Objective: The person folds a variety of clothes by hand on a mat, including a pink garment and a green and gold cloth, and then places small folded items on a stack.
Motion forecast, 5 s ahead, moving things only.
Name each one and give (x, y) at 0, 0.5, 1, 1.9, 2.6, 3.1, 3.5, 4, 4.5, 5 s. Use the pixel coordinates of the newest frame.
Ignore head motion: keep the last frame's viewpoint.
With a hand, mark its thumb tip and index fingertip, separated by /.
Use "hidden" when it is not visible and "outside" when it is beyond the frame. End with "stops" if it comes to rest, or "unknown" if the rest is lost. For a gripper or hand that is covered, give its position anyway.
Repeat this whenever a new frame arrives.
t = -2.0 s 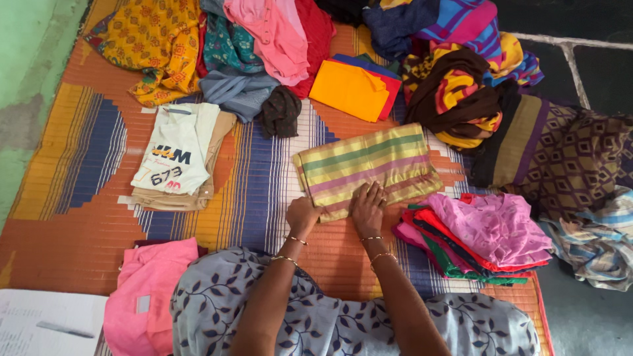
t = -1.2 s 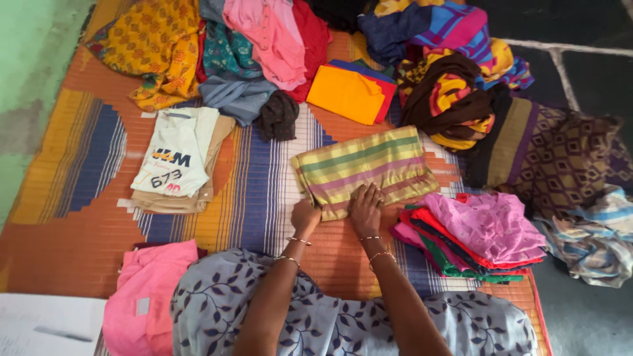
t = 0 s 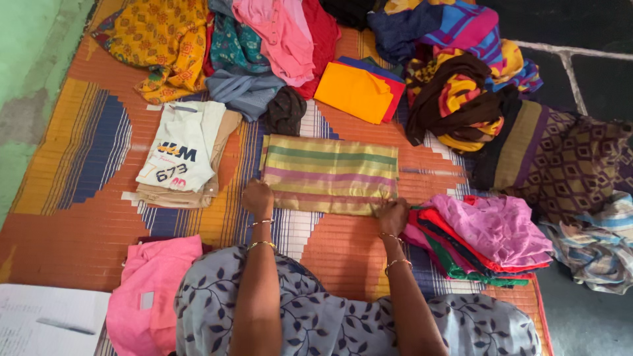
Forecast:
green and gold striped cloth: (329, 175) (329, 175) (328, 177) (327, 174) (343, 174) (322, 187) (318, 188) (322, 191) (326, 216) (327, 214)
left hand: (264, 182)/(258, 186) (264, 185)/(258, 185) (249, 176)/(250, 185) (291, 169)/(286, 155) (288, 140)/(291, 135) (272, 207)/(274, 198) (265, 187)/(271, 172) (260, 174)/(253, 157) (262, 171)/(269, 157) (263, 148)/(268, 146)
right hand: (391, 197)/(393, 201) (395, 199)/(400, 204) (391, 202)/(401, 202) (348, 154)/(350, 141) (384, 159)/(380, 153) (358, 220)/(353, 218) (344, 183)/(335, 173) (327, 198)/(325, 201) (350, 206)/(340, 201) (374, 154)/(371, 147)

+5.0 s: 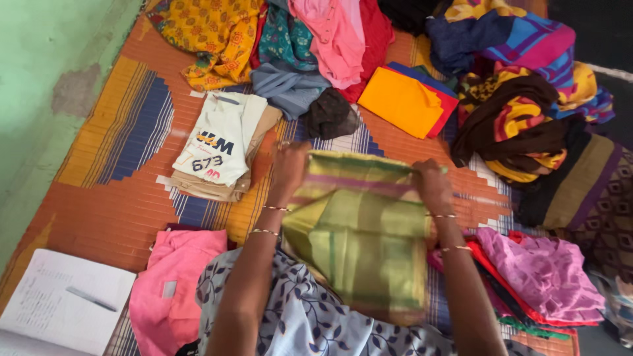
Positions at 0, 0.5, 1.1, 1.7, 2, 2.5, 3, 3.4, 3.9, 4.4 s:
green and gold striped cloth: (358, 229) (420, 190) (370, 200) (359, 182) (359, 206) (353, 214) (360, 170) (357, 170) (352, 175) (354, 177)
left hand: (303, 154)/(309, 152) (311, 137)/(309, 134) (320, 124)/(315, 113) (313, 135)/(311, 129) (304, 200)/(305, 199) (295, 178)/(302, 175) (300, 110)/(296, 94) (289, 174)/(279, 169) (277, 180)/(271, 173) (289, 193)/(276, 187)
right hand: (415, 175)/(413, 167) (551, 189)/(565, 170) (450, 143)/(454, 134) (436, 155)/(435, 149) (421, 219)/(416, 214) (418, 210)/(417, 206) (436, 133)/(434, 125) (391, 200)/(387, 193) (420, 226)/(430, 209) (418, 234)/(424, 227)

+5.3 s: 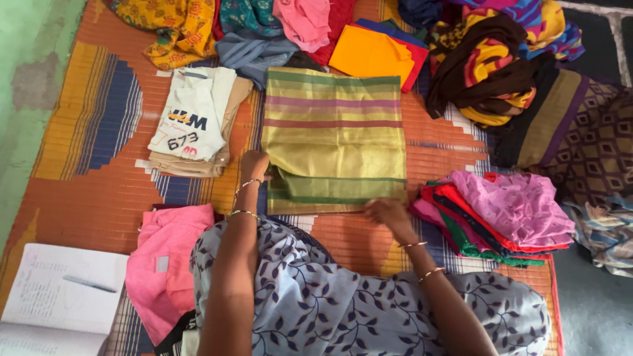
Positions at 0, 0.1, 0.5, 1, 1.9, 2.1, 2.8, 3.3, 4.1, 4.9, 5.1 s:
left hand: (266, 154)/(268, 156) (267, 161)/(267, 163) (276, 170)/(261, 161) (270, 160)/(259, 154) (351, 158)/(346, 166) (352, 154)/(351, 162) (366, 172)/(364, 150) (372, 164)/(369, 165) (357, 190)/(364, 180) (322, 179)/(326, 171) (284, 175)/(278, 173)
right hand: (376, 206)/(369, 206) (355, 212)/(349, 215) (318, 212)/(316, 216) (329, 199)/(331, 197) (381, 176)/(384, 168) (385, 166)/(379, 159) (375, 169)/(378, 165) (388, 179)/(389, 181) (387, 184)/(392, 178) (394, 186)/(401, 177) (397, 187)/(400, 180)

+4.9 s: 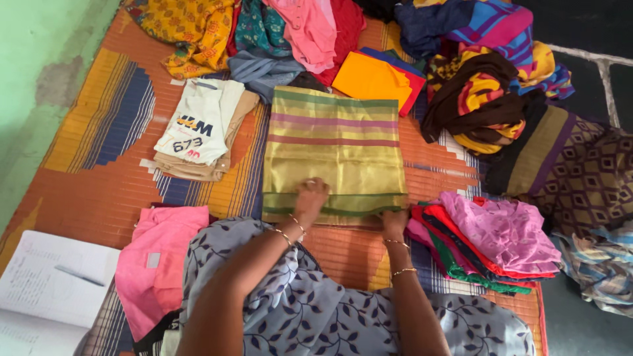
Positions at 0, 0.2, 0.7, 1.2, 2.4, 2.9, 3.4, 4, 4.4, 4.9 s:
left hand: (315, 190)/(319, 183) (279, 184)/(273, 182) (270, 188)/(263, 190) (277, 206)/(278, 203) (280, 170)/(266, 156) (274, 167)/(269, 167) (288, 175)/(279, 167) (294, 154)/(284, 161) (312, 205)/(308, 161) (310, 208)/(309, 159)
right hand: (384, 202)/(392, 193) (387, 203)/(390, 197) (398, 206)/(400, 196) (402, 205)/(403, 199) (338, 215)/(353, 187) (338, 212)/(353, 185) (342, 210)/(358, 184) (335, 217)/(351, 189) (339, 218)/(351, 197) (339, 135)/(356, 117)

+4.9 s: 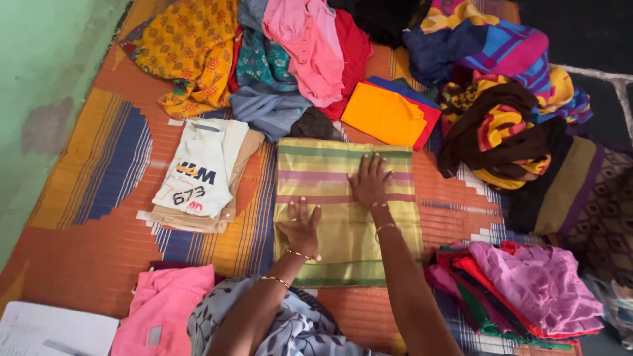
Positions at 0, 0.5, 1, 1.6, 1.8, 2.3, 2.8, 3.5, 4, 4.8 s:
green and gold striped cloth: (346, 210) (346, 209) (347, 209) (348, 212) (344, 213) (338, 213) (340, 213) (343, 215) (333, 235) (334, 202)
left hand: (320, 260)/(317, 204) (319, 259)/(317, 204) (320, 261)/(317, 204) (319, 262)/(318, 206) (319, 263)/(318, 206) (286, 227)/(280, 215) (275, 237)/(265, 230) (274, 231)/(267, 225) (260, 246)/(267, 242) (271, 203)/(263, 199)
right hand: (349, 174)/(367, 154) (350, 168)/(368, 148) (364, 159)/(378, 141) (349, 197)/(365, 176) (384, 215)/(403, 196) (390, 250)/(407, 236) (399, 250)/(410, 247) (397, 248)/(401, 247) (406, 267)/(400, 263) (395, 213)/(403, 211)

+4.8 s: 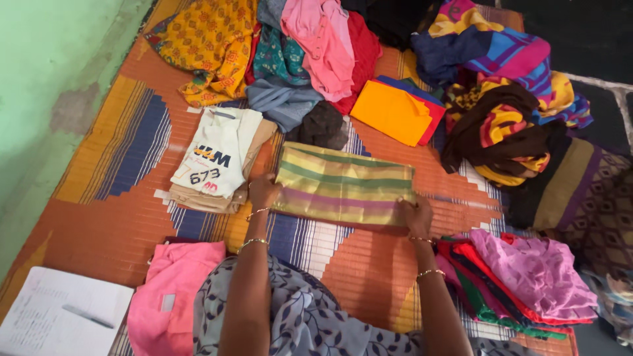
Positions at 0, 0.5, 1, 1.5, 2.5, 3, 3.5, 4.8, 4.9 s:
green and gold striped cloth: (343, 186) (342, 186) (341, 194) (340, 193) (340, 193) (341, 189) (339, 188) (336, 192) (330, 195)
left hand: (284, 184)/(276, 181) (282, 180)/(274, 177) (269, 190)/(266, 192) (268, 206)/(260, 202) (263, 195)/(259, 196) (334, 200)/(330, 177) (310, 176)/(298, 154) (344, 206)/(342, 191) (329, 176)/(328, 171)
right hand: (401, 199)/(408, 197) (400, 190)/(406, 193) (415, 204)/(416, 209) (409, 220)/(413, 223) (405, 222)/(411, 228) (330, 201)/(333, 182) (376, 183)/(390, 166) (391, 200)/(407, 192) (373, 193)/(387, 182)

